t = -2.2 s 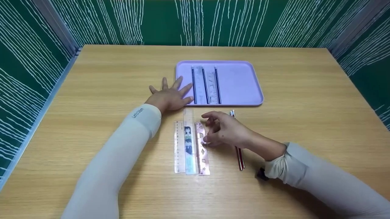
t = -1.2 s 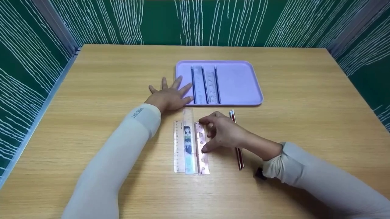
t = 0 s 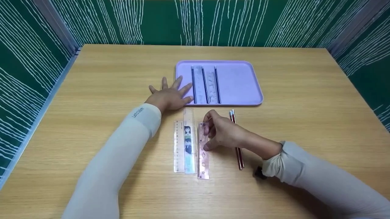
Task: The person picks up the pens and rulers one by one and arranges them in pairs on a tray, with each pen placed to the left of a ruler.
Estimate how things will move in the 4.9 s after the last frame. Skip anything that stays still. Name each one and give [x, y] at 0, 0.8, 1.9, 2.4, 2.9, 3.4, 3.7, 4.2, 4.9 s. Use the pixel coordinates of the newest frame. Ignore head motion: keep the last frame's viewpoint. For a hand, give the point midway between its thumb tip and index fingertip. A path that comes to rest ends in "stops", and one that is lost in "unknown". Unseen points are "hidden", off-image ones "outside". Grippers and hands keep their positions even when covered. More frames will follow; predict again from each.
pink patterned ruler: [203, 151] [206, 137] [219, 114] [224, 105] [229, 94] [228, 86] [228, 82] [227, 81] [224, 85]
right hand: [212, 135] [214, 124] [227, 111] [232, 104] [237, 92] [237, 84] [238, 80] [236, 78] [233, 83]

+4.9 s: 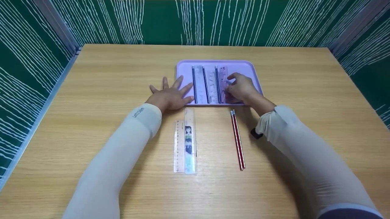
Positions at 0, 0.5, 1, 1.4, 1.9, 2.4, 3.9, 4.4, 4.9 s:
right hand: [234, 83] [236, 86] [236, 86] [236, 87] [236, 86] [242, 79] [246, 110] [244, 119] [244, 122]

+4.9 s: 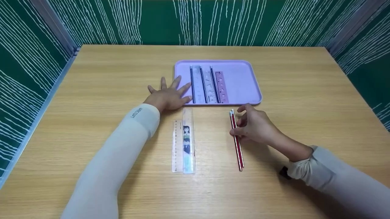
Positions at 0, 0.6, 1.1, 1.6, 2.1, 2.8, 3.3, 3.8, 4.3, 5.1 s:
red pencil: [238, 138] [241, 138] [241, 137] [242, 135] [243, 132] [247, 121] [245, 119] [241, 106] [244, 101] [237, 91]
right hand: [242, 121] [242, 123] [244, 123] [244, 121] [245, 121] [248, 109] [246, 110] [246, 103] [249, 101] [242, 94]

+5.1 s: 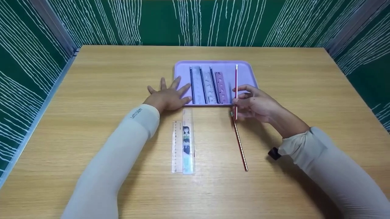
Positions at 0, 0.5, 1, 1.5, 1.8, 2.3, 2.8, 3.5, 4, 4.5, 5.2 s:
red pencil: [236, 92] [234, 87] [230, 81] [230, 79] [229, 81] [227, 82] stops
right hand: [241, 95] [239, 88] [236, 82] [236, 81] [235, 83] [234, 86] [235, 90] [238, 87] [233, 88] [221, 95] [206, 109]

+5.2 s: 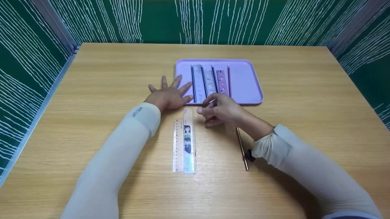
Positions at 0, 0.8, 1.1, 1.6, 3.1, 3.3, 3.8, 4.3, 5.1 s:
blue cartoon ruler: [190, 141] [190, 141] [190, 141] [190, 141] [194, 132] [197, 129] [203, 122] [213, 114] [225, 102]
right hand: [208, 107] [200, 113] [198, 114] [200, 118] [211, 109] [213, 107] [218, 103] [223, 106] [237, 99]

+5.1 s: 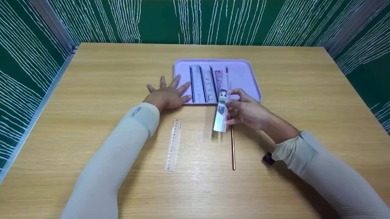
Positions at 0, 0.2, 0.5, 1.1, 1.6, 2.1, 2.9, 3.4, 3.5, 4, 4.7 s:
blue cartoon ruler: [223, 102] [227, 99] [230, 91] [239, 79] [235, 77] [234, 81] stops
right hand: [235, 98] [237, 100] [241, 94] [250, 79] [247, 77] [245, 82] [247, 78] [251, 79] [251, 80] [249, 94] [243, 104]

